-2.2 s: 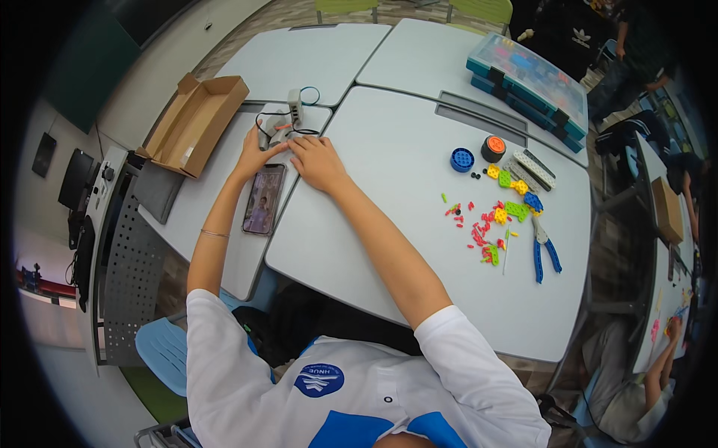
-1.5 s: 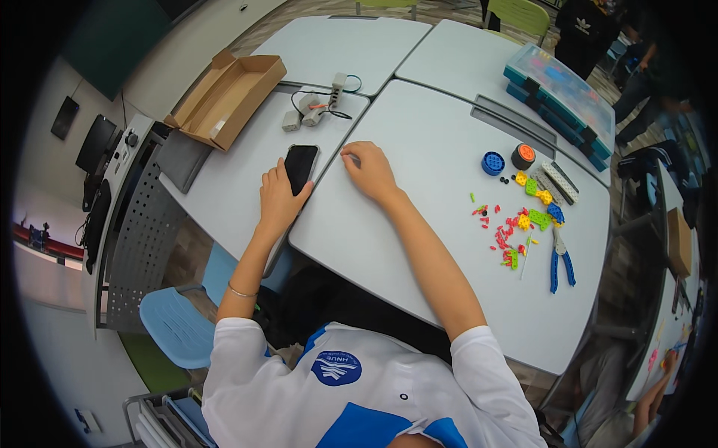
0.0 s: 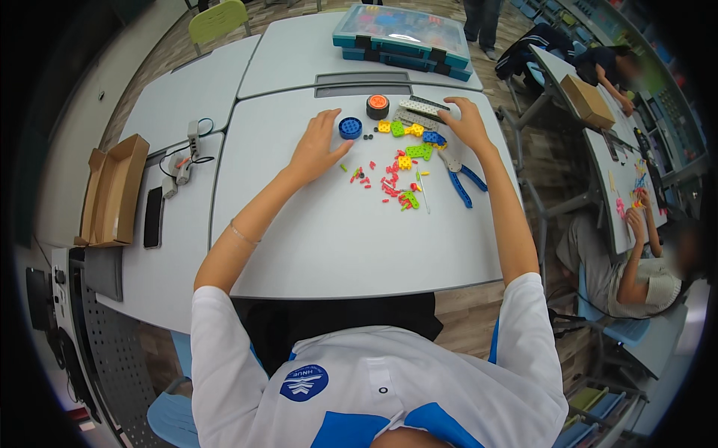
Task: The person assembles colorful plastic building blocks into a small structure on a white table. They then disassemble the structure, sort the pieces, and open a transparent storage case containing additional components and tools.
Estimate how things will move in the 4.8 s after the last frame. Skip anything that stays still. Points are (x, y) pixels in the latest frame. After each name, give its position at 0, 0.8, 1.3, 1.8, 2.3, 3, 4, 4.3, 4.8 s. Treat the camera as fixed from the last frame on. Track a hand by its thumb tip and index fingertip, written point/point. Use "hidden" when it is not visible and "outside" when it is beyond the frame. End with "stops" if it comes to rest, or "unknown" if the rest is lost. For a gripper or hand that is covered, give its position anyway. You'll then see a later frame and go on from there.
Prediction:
blue wheel: (350, 128) (382, 101) (381, 104) (312, 108) (253, 98) (169, 216) (164, 181) stops
white and black perforated beams: (423, 109) (427, 113) (419, 110) (413, 113) (395, 120) (390, 127) stops
gray perforated plate: (415, 120) (415, 120) (410, 119) (404, 122) (384, 131) (374, 146) stops
left hand: (347, 145)/(338, 112) (390, 114)/(382, 94) (385, 124)/(384, 95) (322, 124)/(314, 97) (269, 110)/(255, 91) (186, 217)/(166, 203) (176, 184)/(151, 169) (173, 179)/(150, 165) (373, 194)/(352, 154)
right hand: (438, 114)/(444, 101) (432, 128)/(441, 111) (414, 130)/(433, 110) (411, 136)/(425, 112) (401, 141)/(412, 117) (400, 131)/(407, 117) (402, 123)/(405, 118) (424, 123)/(425, 114) (429, 151)/(425, 140)

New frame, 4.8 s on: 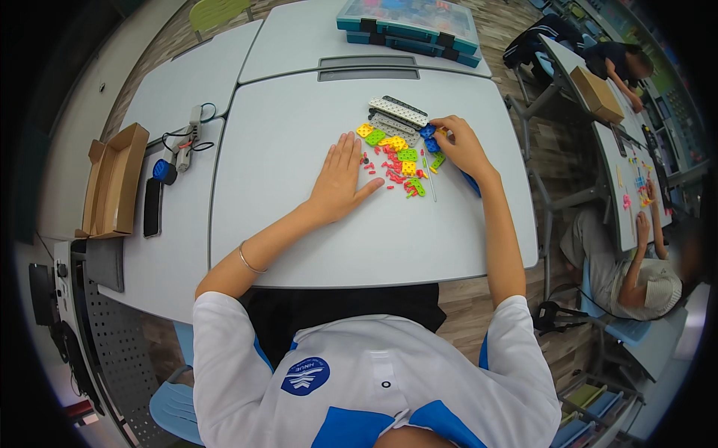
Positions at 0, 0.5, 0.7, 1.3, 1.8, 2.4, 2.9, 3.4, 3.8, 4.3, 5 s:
yellow square plate: (365, 130) (365, 130) (365, 130) (365, 130) (354, 131) (337, 144) (305, 143) (304, 147) (296, 152) (297, 143) (311, 130)
yellow square plate: (396, 143) (396, 143) (396, 143) (396, 143) (396, 143) (345, 146) (310, 143) (305, 145) (307, 138) (297, 127) (299, 126)
green rectangular plate: (375, 138) (375, 138) (375, 138) (344, 137) (336, 144) (328, 151) (315, 152) (304, 153) (295, 153) stops
blue square plate: (427, 132) (349, 161) stops
yellow square plate: (439, 140) (434, 148) (432, 151) (411, 165) (411, 165) (399, 164) (362, 173) stops
pile of small red pins: (393, 169) (393, 174) (391, 181) (352, 202) stops
left hand: (377, 180)/(356, 139) (399, 207)/(379, 159) (398, 215)/(380, 165) (355, 174)/(347, 138) (350, 151)/(355, 130) (344, 154)/(351, 139) (316, 152)/(318, 137) (314, 155)/(313, 139) (303, 160)/(304, 144) (307, 145)/(311, 120) (307, 123)/(318, 117)
right hand: (436, 137)/(432, 125) (433, 149)/(433, 143) (426, 154)/(426, 147) (419, 156)/(416, 150) (445, 186)/(432, 165) (414, 184)/(399, 160) (383, 187)/(368, 166) (330, 153)/(327, 137) (328, 145)/(325, 132) (329, 137)/(319, 121) (322, 139)/(327, 124)

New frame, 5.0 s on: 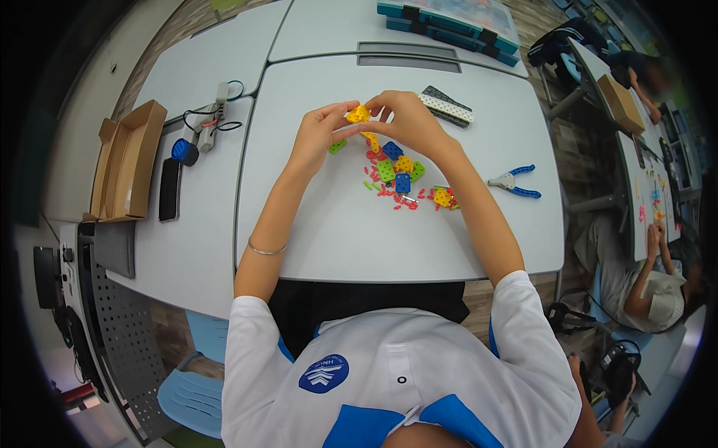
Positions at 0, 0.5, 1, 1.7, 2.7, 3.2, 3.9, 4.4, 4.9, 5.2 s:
yellow square plate: (356, 116) (360, 112) (358, 118) (363, 127) (378, 135) (392, 146) (400, 139) hidden hidden hidden
yellow square plate: (360, 112) (361, 112) (359, 118) (364, 126) (385, 136) (396, 141) (405, 136) hidden hidden hidden
blue square plate: (392, 150) (392, 150) (392, 150) (391, 147) (382, 149) (397, 151) (406, 148) (371, 153) (357, 151) (349, 151)
blue square plate: (403, 183) (403, 183) (403, 183) (403, 183) (403, 183) (403, 183) (390, 150) (371, 166) (360, 162) (353, 160)
left hand: (348, 108)/(358, 103) (358, 114)/(358, 103) (349, 112)/(351, 103) (359, 126)/(360, 108) (377, 140)/(373, 128) (381, 134)/(376, 132) (391, 156)/(395, 151) (378, 118)/(387, 144) (343, 127)/(328, 131) (345, 150)/(328, 143)
right hand: (363, 126)/(368, 110) (365, 126)/(363, 108) (366, 130)/(357, 109) (395, 155)/(399, 142) (383, 150)/(378, 126) (398, 151)/(395, 140) (404, 146)/(398, 135) (376, 145)/(380, 129) (402, 192)/(398, 163) (406, 188)/(411, 167)

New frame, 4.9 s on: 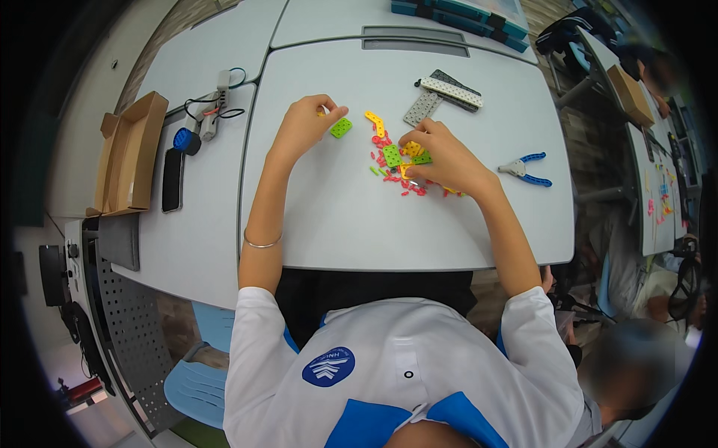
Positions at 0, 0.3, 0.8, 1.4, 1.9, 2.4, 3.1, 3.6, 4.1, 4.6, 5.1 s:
green rectangular plate: (340, 128) (343, 130) (359, 122) hidden hidden (366, 129) (398, 146) (367, 124) (365, 130) hidden hidden
green rectangular plate: (392, 156) (392, 156) (392, 156) (390, 155) (384, 145) (368, 116) hidden hidden hidden hidden hidden
blue square plate: (363, 136) (355, 135) (341, 135) hidden hidden (352, 139) (384, 158) (352, 144) (353, 146) (376, 173) (343, 138)
blue square plate: (366, 147) (359, 145) (347, 142) hidden hidden (362, 142) (391, 165) (375, 140) hidden hidden hidden
yellow square plate: (413, 149) (416, 157) (432, 153) (434, 161) (419, 166) (422, 152) (401, 135) hidden hidden hidden hidden
yellow square plate: (451, 184) (451, 184) (451, 184) (451, 184) (451, 184) (451, 184) (451, 184) (455, 182) (443, 167) (386, 149) (343, 115)
left hand: (348, 112)/(333, 116) (350, 135)/(333, 128) (355, 118)/(367, 125) (390, 167)/(391, 149) (391, 153)/(385, 141) (371, 106)/(376, 121) (393, 115)/(407, 128) (361, 99)/(383, 96) (363, 99)/(382, 104) (403, 118)/(415, 141) (356, 91)/(367, 102)
right hand: (409, 178)/(405, 148) (414, 174)/(419, 152) (430, 163)/(426, 145) (428, 173)/(425, 158) (417, 179)/(413, 160) (417, 166)/(426, 148) (437, 148)/(442, 132) (456, 198)/(461, 179) (450, 181)/(455, 164) (418, 157)/(421, 129) (454, 103)/(464, 80)

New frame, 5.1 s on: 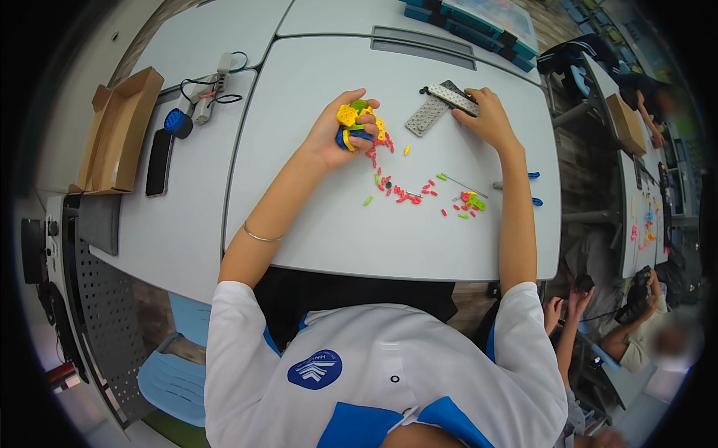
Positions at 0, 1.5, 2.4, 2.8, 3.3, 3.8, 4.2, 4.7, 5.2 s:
white and black perforated beams: (454, 99) (462, 107) (480, 119) (474, 108) (438, 120) (413, 118) (384, 111) (206, 143) (193, 132)
gray perforated plate: (426, 116) (426, 116) (413, 119) (428, 130) (420, 123) (415, 130) (386, 122) (215, 150) hidden
yellow square plate: (347, 114) (338, 110) (336, 114) (336, 111) (337, 110) (303, 86) (189, 145) (166, 184) hidden
left hand: (362, 91)/(372, 104) (352, 87)/(362, 96) (348, 90)/(358, 100) (349, 88)/(358, 97) (351, 87)/(361, 95) (311, 63)/(326, 70) (188, 118)/(201, 119) (155, 168)/(165, 159) (189, 133)/(184, 132)
right hand: (455, 114)/(467, 92) (454, 117)/(449, 91) (421, 131)/(422, 111) (460, 123)/(474, 100) (435, 137)/(446, 114) (416, 141)/(431, 122) (391, 134)/(403, 115) (221, 165)/(232, 137) (207, 143)/(218, 122)

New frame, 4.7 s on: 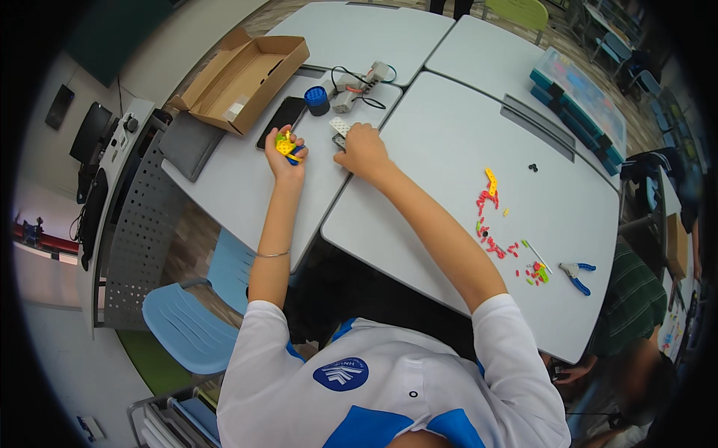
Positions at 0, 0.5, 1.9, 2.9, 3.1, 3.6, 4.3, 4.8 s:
white and black perforated beams: (340, 130) (328, 115) (335, 128) stops
yellow square plate: (285, 146) hidden (311, 128) stops
yellow angled beam: (491, 180) (491, 180) (491, 180) (521, 220) (515, 224) (502, 209) (502, 209) (487, 218)
pile of small red pins: (489, 239) (489, 239) (489, 239) (499, 245) (492, 239) (482, 229) (482, 229) (476, 231)
long metal axle: (540, 259) (540, 259) (540, 259) (515, 223) (503, 218) (498, 212) (498, 212) hidden
left hand: (278, 127)/(290, 124) (323, 114)/(318, 111) (472, 188)/(478, 157) (507, 218)/(517, 201) (494, 212)/(505, 198) (351, 200)/(342, 167) (444, 225)/(435, 189) (402, 229)/(404, 202)
right hand: (341, 155)/(359, 137) (331, 130)/(349, 118) (547, 278)/(559, 263) (495, 252)/(509, 240) (486, 245)/(499, 232) (470, 257)/(514, 222) (517, 171)/(533, 154) (459, 197)/(450, 183)

